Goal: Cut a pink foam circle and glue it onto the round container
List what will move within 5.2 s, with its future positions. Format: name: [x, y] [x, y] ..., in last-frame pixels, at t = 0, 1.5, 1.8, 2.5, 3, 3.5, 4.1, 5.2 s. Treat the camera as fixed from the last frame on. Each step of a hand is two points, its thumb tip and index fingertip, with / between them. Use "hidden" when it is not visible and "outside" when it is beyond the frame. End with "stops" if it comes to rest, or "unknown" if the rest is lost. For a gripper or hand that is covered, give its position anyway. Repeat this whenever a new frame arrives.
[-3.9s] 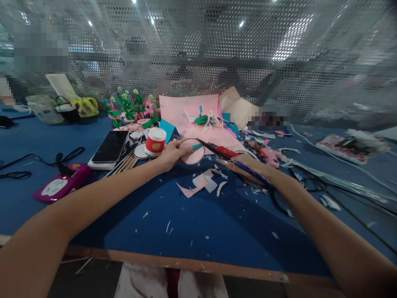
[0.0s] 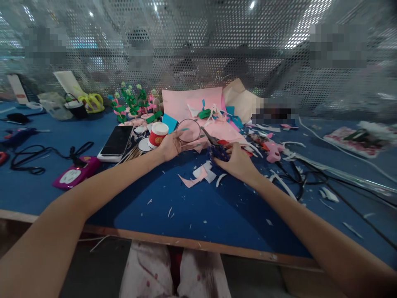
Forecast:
pink foam circle: [189, 132] [191, 144] [191, 144] [191, 144] [191, 144] [191, 144] [191, 144] hidden
blue-handled scissors: [216, 147] [219, 144] [225, 157] stops
round white container with dark rim: [145, 145] [145, 145] [145, 145] [178, 148] [210, 151] [223, 154] [259, 137] [205, 149]
pink hot glue gun: [272, 150] [272, 150] [272, 150] [267, 146] [280, 130] [289, 120] [299, 119] [261, 129]
left hand: [183, 131]/[191, 130] [172, 125]/[167, 110] [148, 126]/[143, 128] unknown
right hand: [212, 158]/[223, 149] [219, 153]/[227, 142] [235, 140]/[239, 130] [261, 149]/[289, 146] [275, 134]/[292, 133] [278, 127]/[296, 124] [283, 124]/[302, 125] [241, 137]/[258, 133]

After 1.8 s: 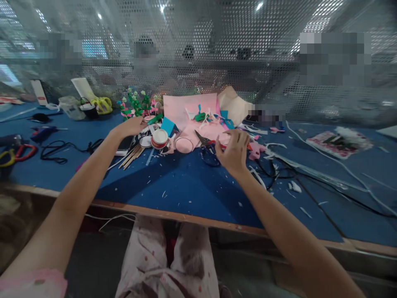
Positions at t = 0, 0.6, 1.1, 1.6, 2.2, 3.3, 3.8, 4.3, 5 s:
round white container with dark rim: [146, 142] [171, 145] [194, 147] [204, 150] [234, 138] [192, 146] [188, 142] [191, 144] [195, 149]
pink hot glue gun: [256, 149] [251, 146] [260, 133] [266, 124] [272, 124] [241, 131] [233, 137] [236, 132] [228, 133]
right hand: [218, 140]/[222, 132] [245, 148]/[268, 147] [254, 136]/[268, 136] [255, 130]/[270, 128] [259, 128]/[274, 129] [224, 137]/[239, 134] [220, 143]/[232, 139] [224, 140]/[236, 133] [219, 143]/[227, 131]

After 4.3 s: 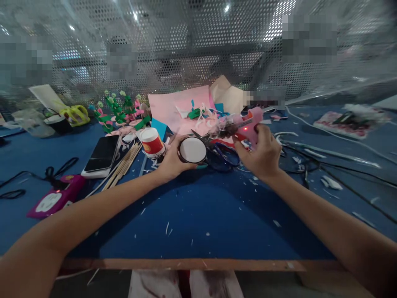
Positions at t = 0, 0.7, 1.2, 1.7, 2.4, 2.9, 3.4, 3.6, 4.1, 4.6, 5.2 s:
round white container with dark rim: [192, 150] [199, 155] [199, 153] [200, 152] stops
pink hot glue gun: [245, 125] [237, 128] [235, 129] [236, 128] [237, 126] [236, 127] [238, 126] [239, 125] [241, 124] [245, 123] [241, 124]
left hand: [199, 167]/[192, 137] [202, 175]/[199, 140] [203, 172]/[199, 143] [202, 171]/[193, 134] [201, 169]/[194, 134] [202, 170]/[197, 136] [202, 170]/[196, 135] stops
right hand: [233, 138]/[246, 127] [227, 142]/[236, 126] [228, 143]/[235, 127] [226, 141]/[236, 127] [227, 140]/[238, 125] [227, 141]/[237, 126] [230, 140]/[238, 126] [232, 139]/[240, 125] [235, 137]/[241, 124] [239, 135]/[244, 122] [232, 138]/[240, 124]

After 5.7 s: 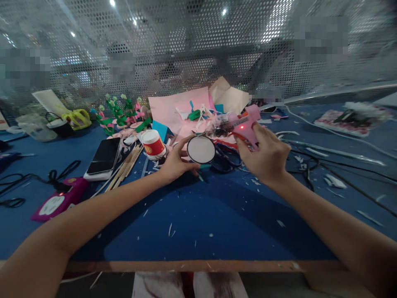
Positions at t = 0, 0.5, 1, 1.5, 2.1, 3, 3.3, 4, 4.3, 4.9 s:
round white container with dark rim: [201, 150] [199, 148] [198, 147] [198, 146] [196, 144] [191, 141] [188, 140] [187, 140] [188, 140] [199, 151]
pink hot glue gun: [243, 123] [245, 122] [245, 122] [246, 121] [246, 122] [246, 121] [245, 122] [241, 126] [237, 128] [235, 128]
left hand: [203, 169]/[194, 136] [203, 166]/[192, 133] [203, 165]/[193, 133] [202, 165]/[192, 133] [201, 162]/[189, 132] [196, 157]/[183, 129] [194, 155]/[181, 128] [194, 153]/[181, 128] [195, 155]/[181, 129] [203, 167]/[195, 136]
right hand: [236, 137]/[242, 123] [240, 135]/[243, 123] [241, 135]/[243, 122] [234, 135]/[244, 121] [240, 134]/[244, 121] [243, 133]/[246, 121] [244, 133]/[246, 122] [240, 137]/[242, 124] [233, 139]/[238, 126] [226, 142]/[235, 125]

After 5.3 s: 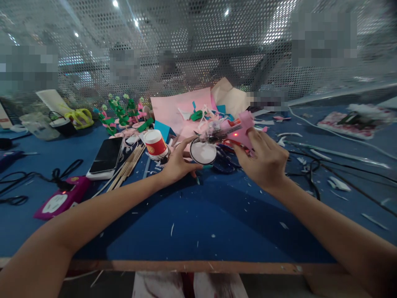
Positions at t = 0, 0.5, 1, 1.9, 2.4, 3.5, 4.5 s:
round white container with dark rim: [203, 152] [202, 151] [197, 147] [202, 150] [196, 145] [191, 143] [191, 143]
pink hot glue gun: [236, 131] [234, 133] [231, 135] [232, 134] [230, 136] [230, 134] [238, 129]
left hand: [205, 168]/[198, 137] [205, 167]/[196, 136] [205, 162]/[193, 134] [205, 167]/[196, 137] [203, 162]/[191, 134] [199, 158]/[188, 135] [199, 155]/[184, 133]

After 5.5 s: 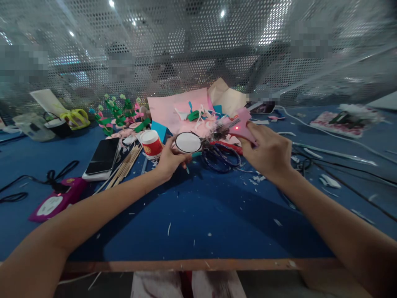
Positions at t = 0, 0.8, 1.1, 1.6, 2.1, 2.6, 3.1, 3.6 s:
round white container with dark rim: [188, 143] [189, 144] [192, 145] [196, 148] [196, 148] [200, 153] [201, 155] [198, 151]
pink hot glue gun: [237, 125] [237, 125] [239, 124] [235, 127] [239, 124] [235, 127] [229, 133] [236, 128]
left hand: [194, 156]/[181, 133] [197, 156]/[182, 134] [200, 160]/[187, 135] [201, 165]/[191, 137] [200, 164]/[192, 137] [203, 170]/[196, 141] [203, 171]/[198, 142] [201, 168]/[194, 140]
right hand: [241, 136]/[239, 125] [239, 136]/[238, 124] [242, 135]/[241, 124] [232, 139]/[237, 126] [235, 137]/[241, 124] [235, 138]/[236, 125] [228, 143]/[229, 130] [235, 139]/[235, 127]

